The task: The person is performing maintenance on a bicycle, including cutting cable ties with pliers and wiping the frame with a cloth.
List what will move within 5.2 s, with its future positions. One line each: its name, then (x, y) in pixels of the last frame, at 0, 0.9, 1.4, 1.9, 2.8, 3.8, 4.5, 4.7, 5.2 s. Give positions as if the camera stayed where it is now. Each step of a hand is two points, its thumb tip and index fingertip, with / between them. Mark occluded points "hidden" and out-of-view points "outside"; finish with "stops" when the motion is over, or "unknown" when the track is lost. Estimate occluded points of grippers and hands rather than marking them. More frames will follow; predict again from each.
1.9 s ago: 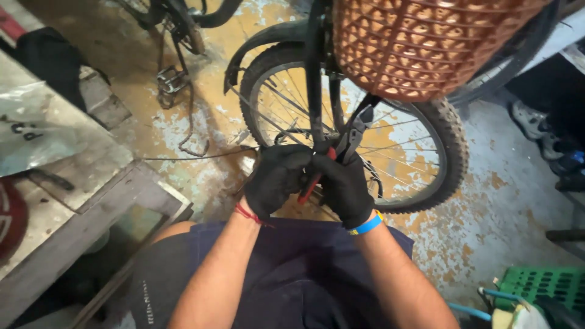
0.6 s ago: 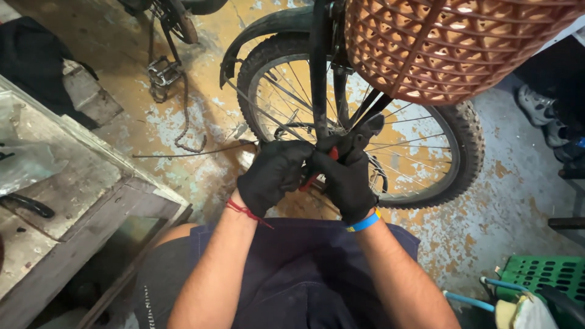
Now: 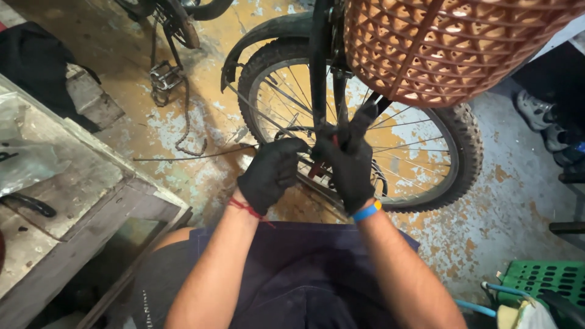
red and black handled pliers: (340, 139) (333, 105) (331, 105) (332, 106) (333, 103) (354, 134) (364, 117) (359, 117) (352, 104)
left hand: (305, 142)/(306, 151) (309, 90)/(311, 93) (307, 85)/(308, 88) (310, 86)/(310, 90) (313, 88)/(314, 90) (319, 86)/(323, 99) (322, 83)/(324, 81) (318, 84)/(319, 83) (317, 82)/(319, 81)
right hand: (314, 138)/(320, 137) (313, 106)/(320, 94) (313, 101)/(319, 94) (314, 103)/(318, 96) (314, 103)/(319, 95) (332, 137)/(342, 110) (334, 121)/(338, 112) (328, 125)/(340, 110) (333, 119)/(343, 90)

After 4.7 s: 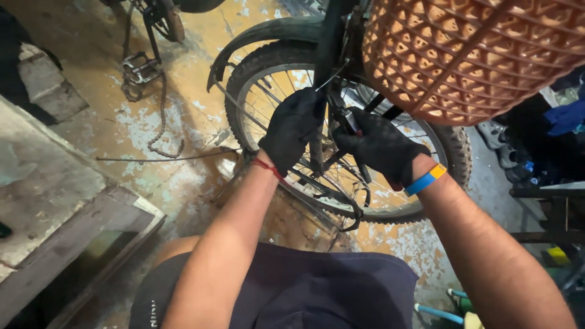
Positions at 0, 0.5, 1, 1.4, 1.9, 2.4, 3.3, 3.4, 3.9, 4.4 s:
red and black handled pliers: (356, 133) (348, 119) (342, 113) (342, 111) (340, 109) (340, 110) (338, 108) (337, 107) (336, 106) (336, 137)
left hand: (315, 96)/(316, 95) (315, 95)/(317, 93) (319, 86)/(316, 86) (318, 90)/(314, 88) (318, 85)/(313, 86) (315, 88)/(312, 86) (319, 89)/(314, 89) (317, 90)/(313, 89) (317, 88)/(314, 85) (295, 95)/(301, 97)
right hand: (326, 139)/(336, 124) (329, 133)/(338, 104) (332, 131)/(339, 110) (331, 126)/(340, 105) (326, 118)/(335, 104) (328, 125)/(334, 104) (329, 123)/(333, 96) (327, 123)/(332, 94) (322, 118)/(335, 102) (326, 158)/(334, 138)

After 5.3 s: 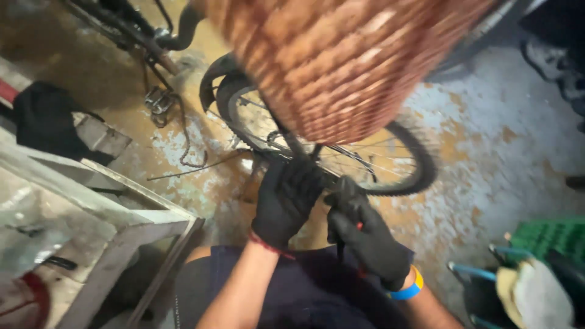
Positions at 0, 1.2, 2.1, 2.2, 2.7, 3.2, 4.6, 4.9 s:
red and black handled pliers: (354, 222) hidden hidden hidden outside outside outside outside

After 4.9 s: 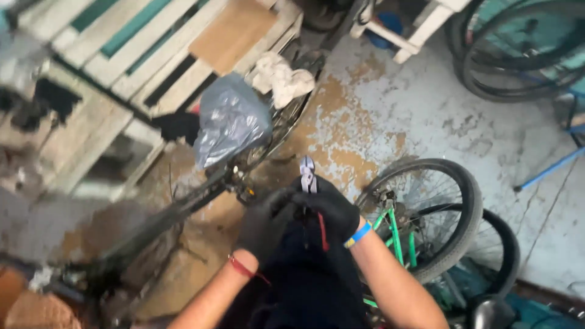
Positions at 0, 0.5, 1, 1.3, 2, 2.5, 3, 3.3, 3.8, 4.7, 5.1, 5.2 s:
red and black handled pliers: (313, 199) (323, 118) (317, 107) (319, 85) (329, 100) (279, 123) (264, 128) (267, 130) (266, 131) (267, 131) stops
left hand: (296, 197)/(294, 185) (313, 130)/(305, 127) (308, 118)/(300, 119) (319, 107)/(315, 112) (317, 125)/(312, 128) (269, 142)/(266, 143) (252, 145)/(248, 145) (253, 145)/(248, 145) (255, 143)/(251, 144) stops
right hand: (291, 193)/(290, 185) (307, 131)/(305, 131) (300, 121)/(295, 122) (313, 101)/(308, 105) (323, 110)/(316, 113) (275, 135)/(270, 131) (261, 140)/(249, 137) (265, 139)/(257, 138) (263, 140)/(259, 139) (264, 140)/(259, 139) (266, 140)/(263, 140) (267, 140)/(264, 140)

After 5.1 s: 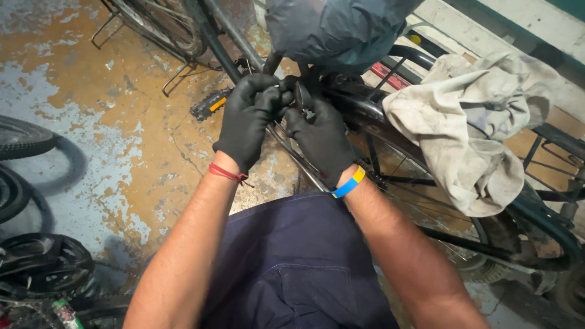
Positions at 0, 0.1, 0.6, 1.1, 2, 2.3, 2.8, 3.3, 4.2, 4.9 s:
left hand: (277, 88)/(278, 81) (274, 91)/(276, 84) (273, 94)/(274, 88) (278, 84)/(279, 79) (265, 88)/(269, 81) (261, 88)/(264, 80) (263, 90)/(269, 83) (272, 93)/(272, 83) (276, 84)/(274, 70) (277, 85)/(278, 71)
right hand: (283, 105)/(284, 100) (281, 103)/(282, 98) (285, 109)/(286, 90) (291, 109)/(290, 84) (288, 113)/(289, 87) (285, 108)/(280, 86) (285, 110)/(285, 83) (287, 111)/(286, 86) (283, 106)/(280, 99) (283, 109)/(279, 108)

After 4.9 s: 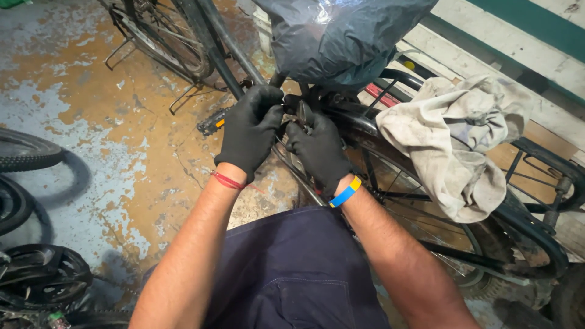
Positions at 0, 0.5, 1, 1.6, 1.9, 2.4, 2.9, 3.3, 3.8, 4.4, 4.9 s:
red and black handled pliers: (305, 133) (306, 133) (309, 152) (315, 157) (309, 174) (312, 188) (313, 161) (308, 150) (307, 144) stops
left hand: (278, 102)/(279, 90) (281, 107)/(280, 90) (289, 106)/(291, 97) (280, 98)/(277, 87) (288, 97)/(286, 85) (284, 101)/(281, 94) (285, 105)/(283, 98) (287, 101)/(286, 90) (288, 102)/(287, 92) (285, 102)/(283, 88) (284, 102)/(283, 88)
right hand: (283, 124)/(280, 123) (288, 121)/(289, 123) (291, 135)/(295, 121) (294, 146)/(297, 116) (289, 153)/(289, 136) (288, 186)/(287, 171) (287, 172)/(284, 155) (285, 155)/(280, 140) (283, 149)/(280, 130) (281, 148)/(277, 134) (277, 148)/(276, 136)

